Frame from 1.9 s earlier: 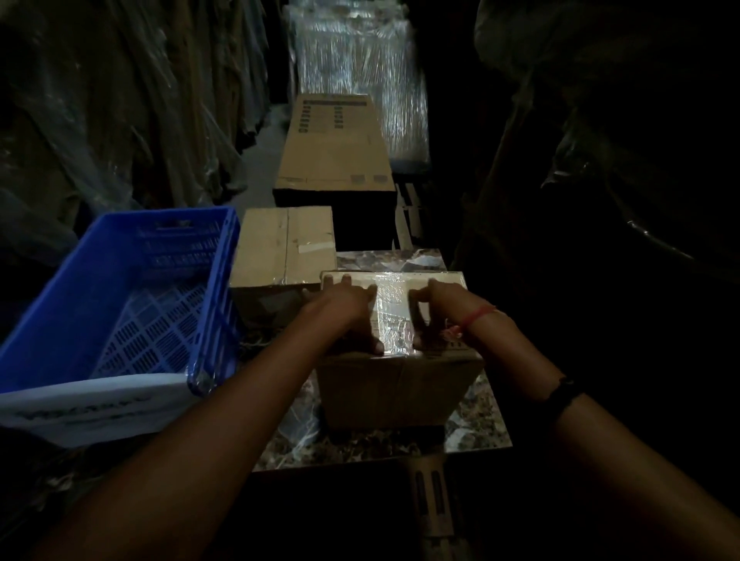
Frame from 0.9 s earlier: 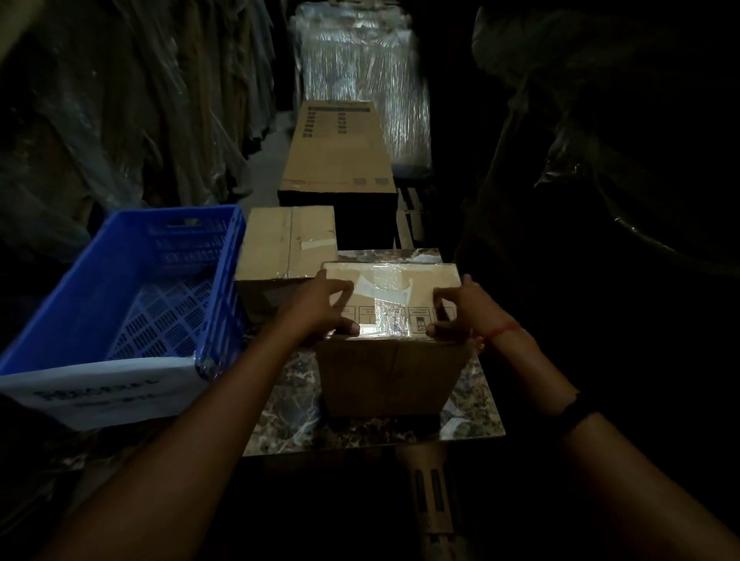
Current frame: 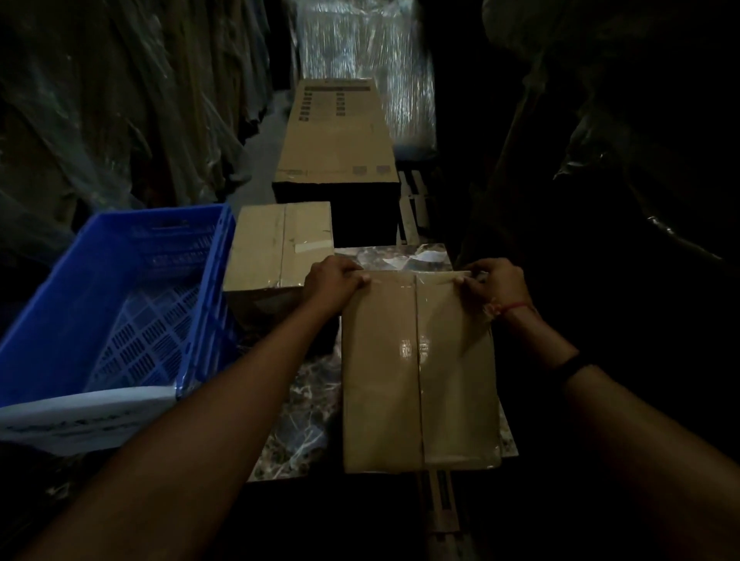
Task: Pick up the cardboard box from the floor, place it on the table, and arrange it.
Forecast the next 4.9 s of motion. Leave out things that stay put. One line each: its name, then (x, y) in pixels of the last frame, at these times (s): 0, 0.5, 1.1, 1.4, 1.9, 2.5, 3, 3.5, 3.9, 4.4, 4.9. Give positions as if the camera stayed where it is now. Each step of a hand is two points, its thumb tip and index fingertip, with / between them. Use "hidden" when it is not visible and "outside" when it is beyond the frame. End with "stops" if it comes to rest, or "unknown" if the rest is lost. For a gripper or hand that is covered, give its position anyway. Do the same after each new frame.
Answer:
taped brown cardboard box with barcode labels: (419, 370) (409, 355) (408, 348) (410, 345) (417, 373) (425, 444) (404, 359) (394, 329) stops
left hand: (368, 274)/(364, 271) (362, 275)/(355, 269) (368, 305)/(349, 298) (365, 343)/(354, 352) (378, 422)/(361, 409) (365, 382)/(354, 392) (358, 295)/(334, 318) (352, 258)/(320, 274) (366, 274)/(328, 245) (392, 298)/(385, 263) (384, 279)/(379, 246)
right hand: (456, 277)/(465, 269) (434, 270)/(437, 273) (442, 293)/(458, 287) (453, 328)/(467, 314) (460, 418)/(481, 399) (473, 381)/(500, 368) (440, 293)/(462, 290) (426, 251)/(451, 257) (421, 258)/(447, 247) (393, 293)/(397, 262) (407, 276)/(418, 245)

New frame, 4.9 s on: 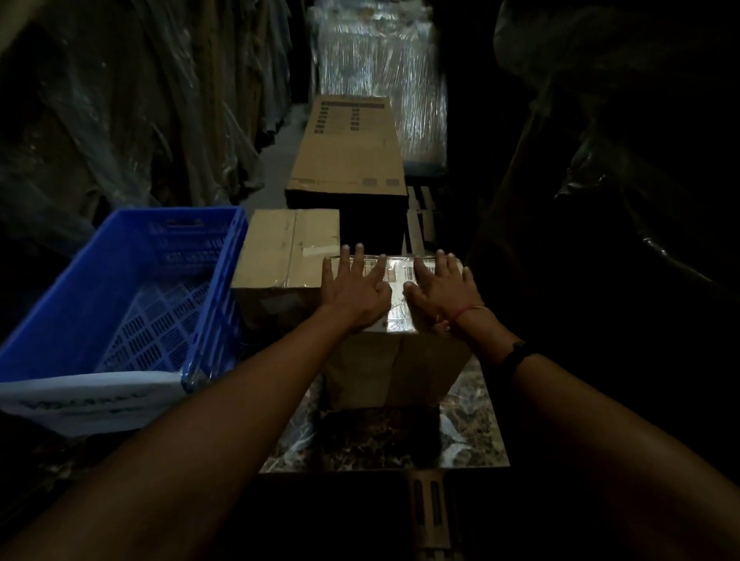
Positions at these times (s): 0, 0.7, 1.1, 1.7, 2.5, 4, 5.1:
taped brown cardboard box with barcode labels: (397, 330) (398, 330) (403, 328) (418, 292) (403, 321) (391, 278) (397, 275)
left hand: (385, 282)/(382, 251) (373, 287)/(366, 254) (364, 287)/(324, 248) (379, 316)/(357, 275) (348, 338)/(345, 353) (346, 299)/(331, 259) (345, 297)/(336, 262)
right hand: (407, 281)/(419, 252) (417, 283)/(432, 254) (429, 296)/(462, 261) (458, 323)/(479, 283) (438, 356)/(461, 354) (431, 288)/(433, 297) (430, 287)/(433, 296)

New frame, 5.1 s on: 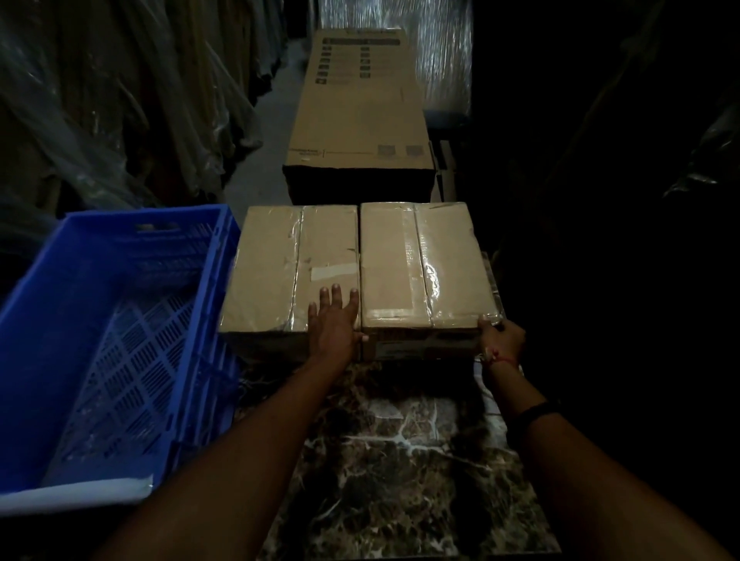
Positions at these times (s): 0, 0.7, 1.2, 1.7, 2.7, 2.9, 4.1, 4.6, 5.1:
left hand: (365, 333)/(352, 284) (365, 360)/(343, 307) (338, 400)/(315, 357) outside/(283, 524) outside outside outside outside outside
right hand: (476, 318)/(478, 327) (436, 348)/(479, 323) (374, 411)/(391, 359) outside/(369, 524) outside outside outside outside outside

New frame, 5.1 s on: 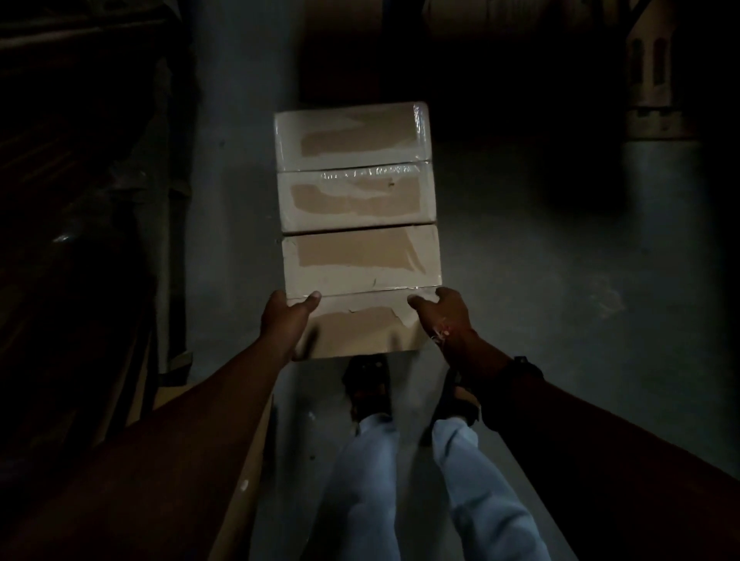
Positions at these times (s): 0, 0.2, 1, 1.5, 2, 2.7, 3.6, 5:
cardboard box with torn hole and peeled top: (362, 293) (361, 292) (366, 296) (415, 302) (734, 214) hidden hidden hidden
left hand: (317, 289)/(280, 290) (324, 286)/(276, 284) (334, 285)/(291, 281) (366, 281)/(300, 270) (707, 132)/(548, 150) unknown
right hand: (411, 298)/(431, 296) (410, 281)/(433, 286) (409, 281)/(423, 277) (483, 288)/(495, 282) outside unknown

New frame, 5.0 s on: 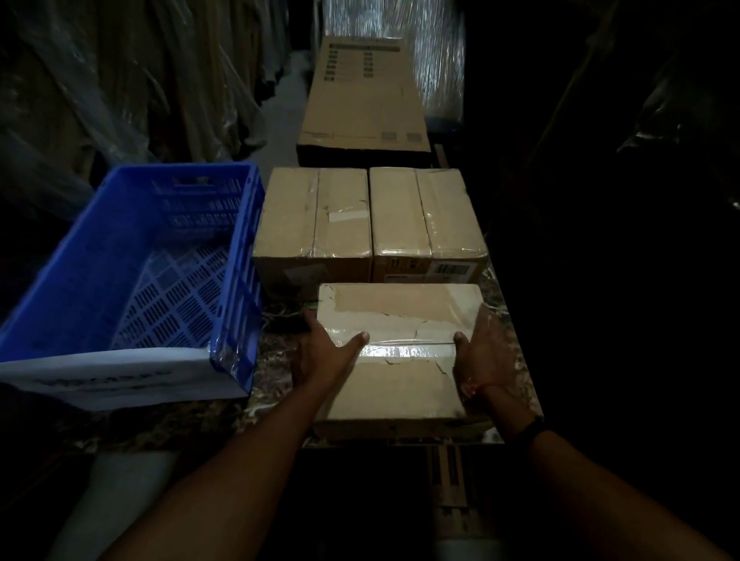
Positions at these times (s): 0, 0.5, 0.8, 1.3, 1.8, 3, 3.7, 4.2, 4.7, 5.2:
cardboard box with torn hole and peeled top: (400, 359) (405, 355) (402, 356) (402, 359) (407, 361) (413, 344) (413, 342) (414, 345) stops
left hand: (369, 333)/(304, 307) (390, 385)/(393, 296) (394, 380)/(380, 299) (386, 367)/(362, 310) (358, 433)/(338, 365) (394, 295)/(379, 254) (405, 317)/(416, 289) (403, 308)/(406, 294) (412, 337)/(415, 292) (415, 330)/(413, 288)
right hand: (457, 333)/(483, 308) (402, 368)/(397, 299) (402, 362)/(417, 297) (416, 353)/(438, 307) (454, 422)/(475, 366) (425, 311)/(452, 267) (415, 327)/(417, 279) (407, 345)/(401, 322) (435, 339)/(431, 322) (435, 334)/(431, 319)

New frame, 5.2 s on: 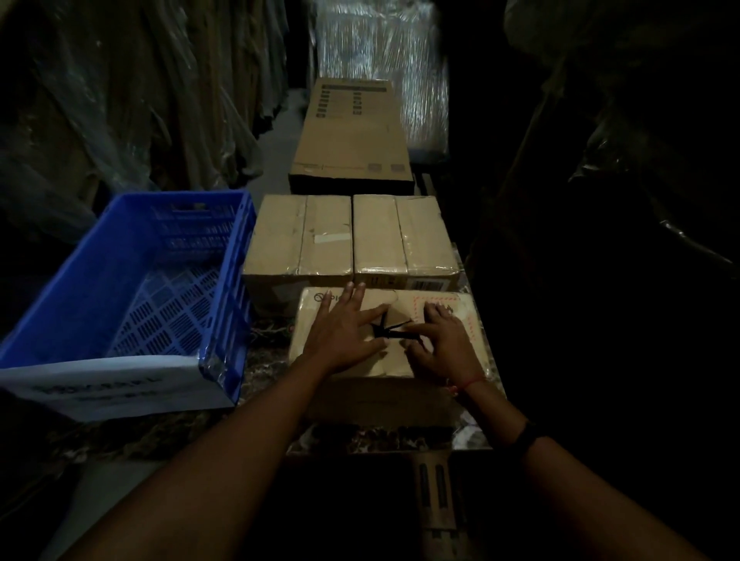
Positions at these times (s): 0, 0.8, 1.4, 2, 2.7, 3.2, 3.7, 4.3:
cardboard box with torn hole and peeled top: (391, 352) (387, 357) (391, 331) (371, 333) (373, 338) (381, 337) (359, 248) (122, 201)
left hand: (386, 337)/(385, 299) (381, 369)/(370, 317) (390, 300)/(362, 291) (334, 274)/(352, 284) (312, 298)/(325, 307) (330, 285)/(321, 289) (297, 157)/(269, 163) outside
right hand: (404, 340)/(402, 328) (455, 357)/(464, 347) (399, 292)/(423, 272) (302, 319)/(337, 260) (395, 305)/(422, 300) (393, 286)/(431, 280) (385, 169)/(437, 175) (92, 110)/(167, 104)

